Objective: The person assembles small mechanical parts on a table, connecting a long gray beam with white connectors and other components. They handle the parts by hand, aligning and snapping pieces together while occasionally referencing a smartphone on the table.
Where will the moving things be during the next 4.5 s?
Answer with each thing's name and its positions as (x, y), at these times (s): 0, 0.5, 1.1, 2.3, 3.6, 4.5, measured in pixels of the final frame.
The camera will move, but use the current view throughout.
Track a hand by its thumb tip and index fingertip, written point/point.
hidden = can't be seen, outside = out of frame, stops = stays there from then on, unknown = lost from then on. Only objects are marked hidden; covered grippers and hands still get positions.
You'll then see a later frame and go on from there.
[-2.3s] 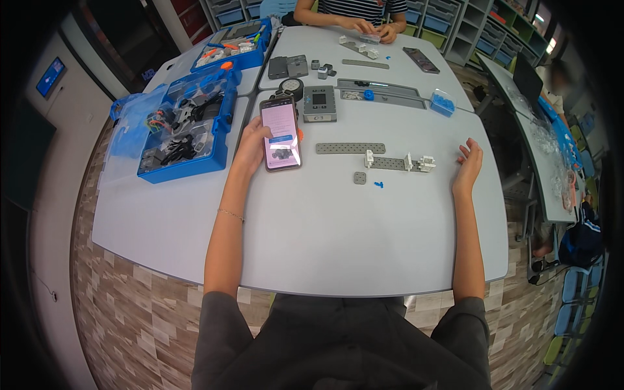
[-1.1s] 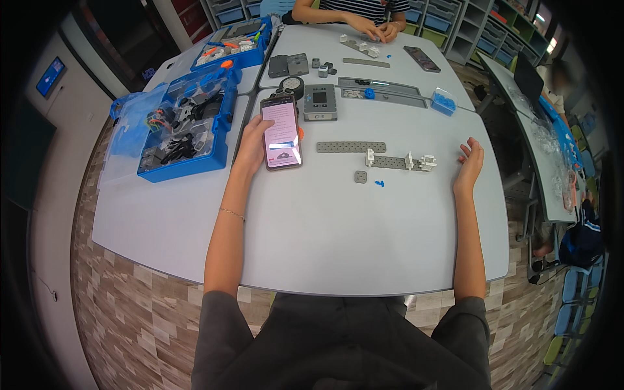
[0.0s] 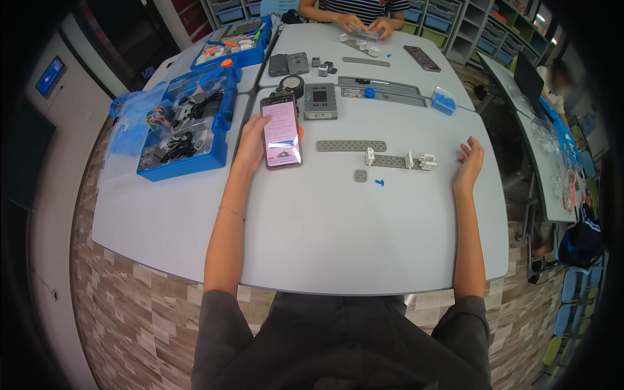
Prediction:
left hand: (269, 115)/(275, 115) (262, 112)/(267, 109) (256, 114)/(250, 107) (256, 111)/(254, 105) (356, 184)/(356, 170) (355, 181)/(356, 167)
right hand: (476, 142)/(469, 137) (476, 142)/(469, 136) (476, 142)/(469, 137) (474, 142)/(468, 136) (430, 143)/(431, 137) (378, 186)/(377, 181)

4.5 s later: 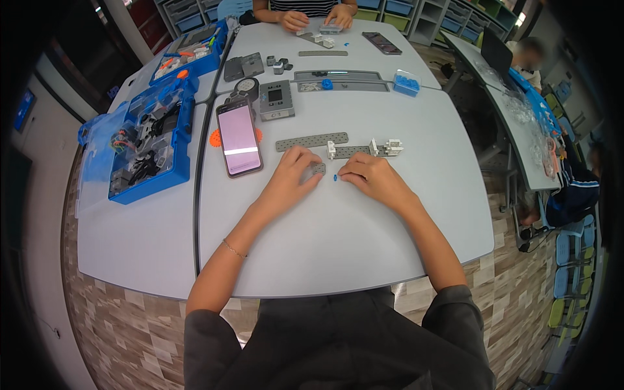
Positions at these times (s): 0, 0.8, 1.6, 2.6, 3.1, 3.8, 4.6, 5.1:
small blue connector pins: (336, 177) (342, 168) hidden (392, 135) (390, 136) (390, 138) hidden hidden
right hand: (345, 179)/(343, 174) (346, 169)/(344, 164) (408, 125)/(407, 122) (397, 137)/(395, 132) (396, 138)/(391, 130) (400, 136)/(395, 131) (395, 143)/(387, 136) (395, 140)/(391, 137)

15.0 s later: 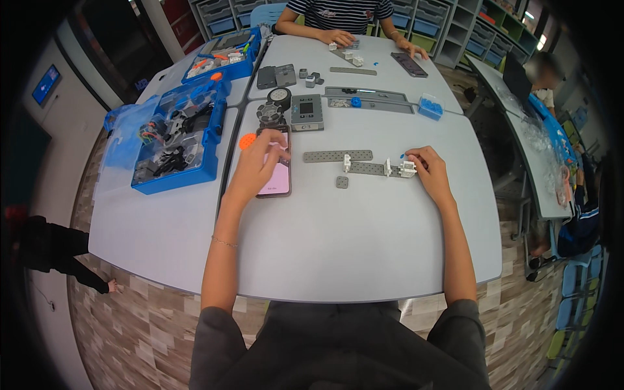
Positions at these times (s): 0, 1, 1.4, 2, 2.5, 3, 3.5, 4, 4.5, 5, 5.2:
left hand: (281, 148)/(284, 143) (259, 142)/(263, 138) (259, 144)/(263, 138) (250, 149)/(254, 145) (247, 181)/(252, 181) (256, 186)/(262, 188) (256, 183)/(256, 178) (345, 186)/(336, 147) (267, 146)/(271, 135) (258, 152)/(265, 140) (262, 150)/(269, 138)

